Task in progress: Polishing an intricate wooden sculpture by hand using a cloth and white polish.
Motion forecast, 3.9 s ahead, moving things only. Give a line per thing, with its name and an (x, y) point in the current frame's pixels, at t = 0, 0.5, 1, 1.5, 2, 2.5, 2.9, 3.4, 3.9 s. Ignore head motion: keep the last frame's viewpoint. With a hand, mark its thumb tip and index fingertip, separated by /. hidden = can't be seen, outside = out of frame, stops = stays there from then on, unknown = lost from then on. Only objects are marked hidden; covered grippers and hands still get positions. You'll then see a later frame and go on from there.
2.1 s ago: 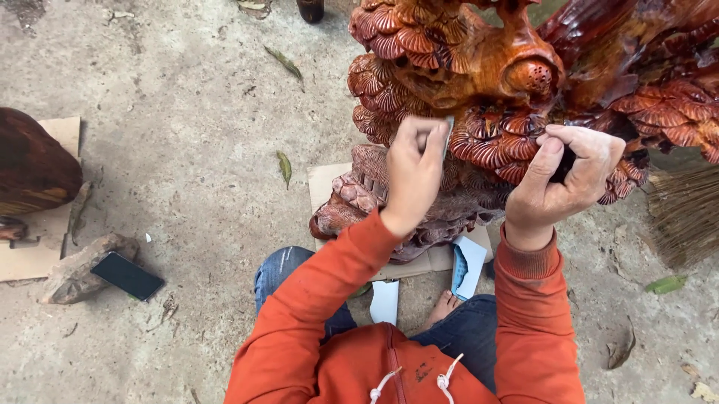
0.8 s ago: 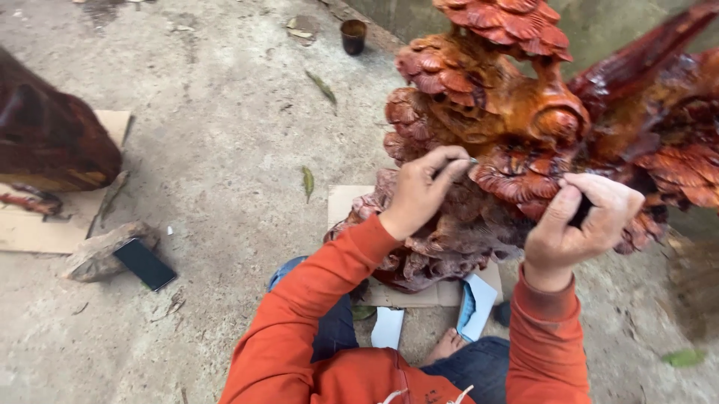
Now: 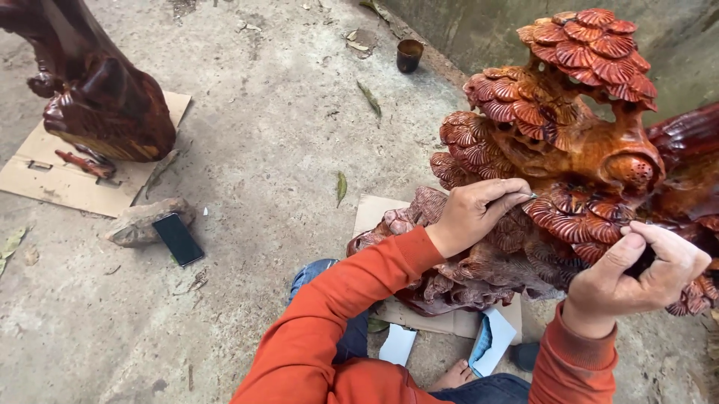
left hand: (520, 201)/(529, 189) (511, 203)/(518, 194) (528, 199)/(525, 204) (537, 204)/(531, 204) (541, 200)/(539, 199) (546, 199)/(541, 181) (535, 201)/(540, 197) (515, 217)/(533, 202) (526, 221)/(539, 200)
right hand: (649, 235)/(632, 226) (635, 244)/(622, 235) (641, 242)/(624, 232) (650, 246)/(632, 234) (647, 246)/(633, 236) (630, 238)/(628, 232) stops

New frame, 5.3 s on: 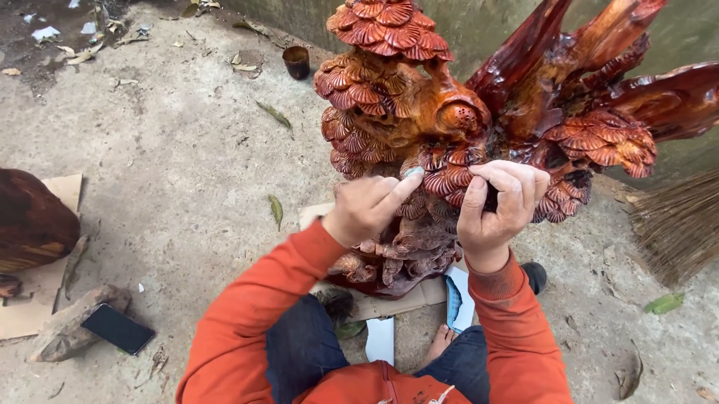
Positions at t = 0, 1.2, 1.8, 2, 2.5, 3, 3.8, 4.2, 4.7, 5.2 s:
small folded light blue polishing cloth: (413, 172) hidden (455, 240) (461, 220) (423, 177) (424, 175) (426, 176) (432, 176) (444, 178) (446, 184)
left hand: (401, 186)/(419, 179) (434, 184)/(450, 171) (442, 224)/(467, 235) (418, 174)/(427, 164) (439, 199)/(433, 159) (425, 187)/(422, 158) (423, 184)/(425, 159) (432, 184)/(427, 157) (312, 349)/(352, 350) (347, 353)/(366, 343)
right hand: (477, 172)/(476, 172) (480, 174)/(477, 171) (467, 252)/(451, 242) (485, 236)/(470, 221) (451, 188)/(437, 183) (439, 189)/(432, 184) (443, 197)/(434, 184) (452, 197)/(437, 180) (473, 191)/(447, 175) (477, 203)/(452, 184)

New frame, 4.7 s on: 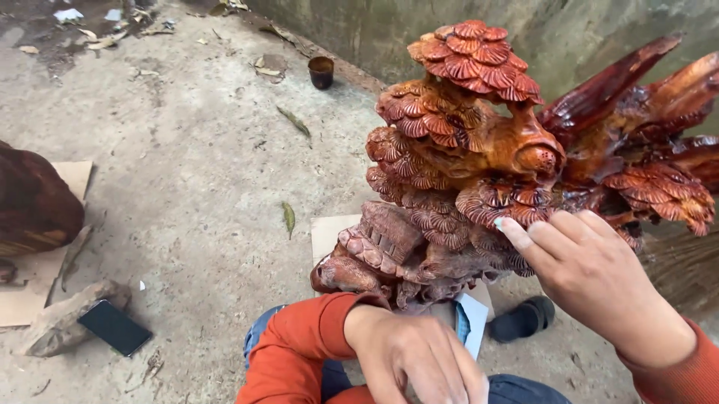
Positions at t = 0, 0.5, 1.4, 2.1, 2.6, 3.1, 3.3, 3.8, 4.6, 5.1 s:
small folded light blue polishing cloth: (499, 223) (500, 230) (487, 216) (514, 242) (537, 264) (528, 238) (524, 228) (541, 262) (552, 268) (552, 266)
left hand: outside outside/(426, 398) (493, 229)/(500, 191) (496, 227)/(502, 191) (508, 275)/(507, 239) (511, 244)/(530, 237) (501, 214)/(517, 214) (522, 246)/(537, 243) (532, 252)/(548, 251) (527, 252)/(544, 246)
right hand: (529, 241)/(504, 221) (531, 253)/(507, 231) (500, 235)/(492, 217) (512, 246)/(502, 237) (546, 292)/(544, 278) (528, 260)/(532, 240) (575, 243)/(582, 228) (573, 215)/(571, 203) (577, 209)/(570, 201) (579, 208)/(570, 201)

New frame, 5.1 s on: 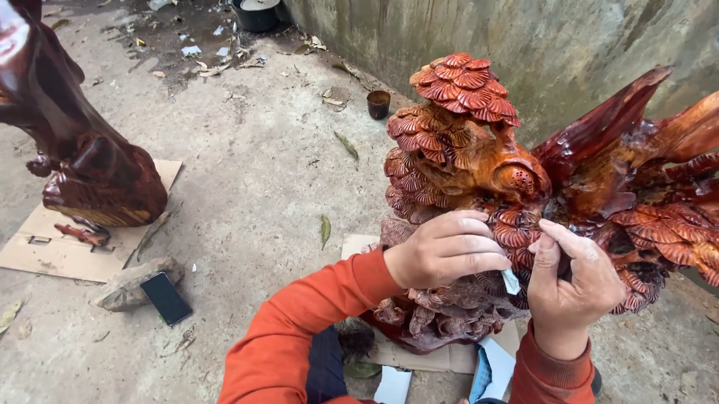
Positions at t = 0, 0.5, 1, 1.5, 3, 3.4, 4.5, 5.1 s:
small folded light blue polishing cloth: (510, 281) (485, 269) (476, 260) (476, 264) (474, 245) (460, 280) (493, 255) (514, 288)
left hand: (486, 262)/(507, 261) (482, 251)/(490, 255) (479, 238)/(484, 241) (478, 245)/(482, 247) (474, 226)/(481, 225) (448, 270)/(454, 269) (456, 229)/(462, 210) (450, 228)/(461, 213)
right hand: (552, 231)/(546, 223) (546, 235)/(542, 227) (547, 233)/(544, 225) (547, 234)/(542, 225) (532, 239)/(530, 230) (509, 282)/(511, 266) (513, 282)/(494, 257) (532, 304)/(524, 290)

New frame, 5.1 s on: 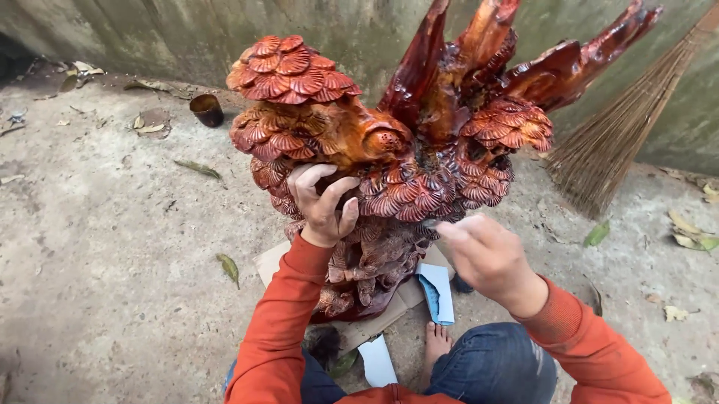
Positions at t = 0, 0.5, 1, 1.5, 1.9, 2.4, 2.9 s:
small folded light blue polishing cloth: (431, 224) (406, 206) (393, 207) (394, 216) (421, 190) (426, 196) (441, 199)
right hand: (450, 230)/(439, 223) (416, 213)/(415, 212) (412, 219)/(398, 208) (414, 220)/(399, 218) (441, 194)/(423, 189) (451, 203)/(430, 197) (455, 212)/(445, 206)

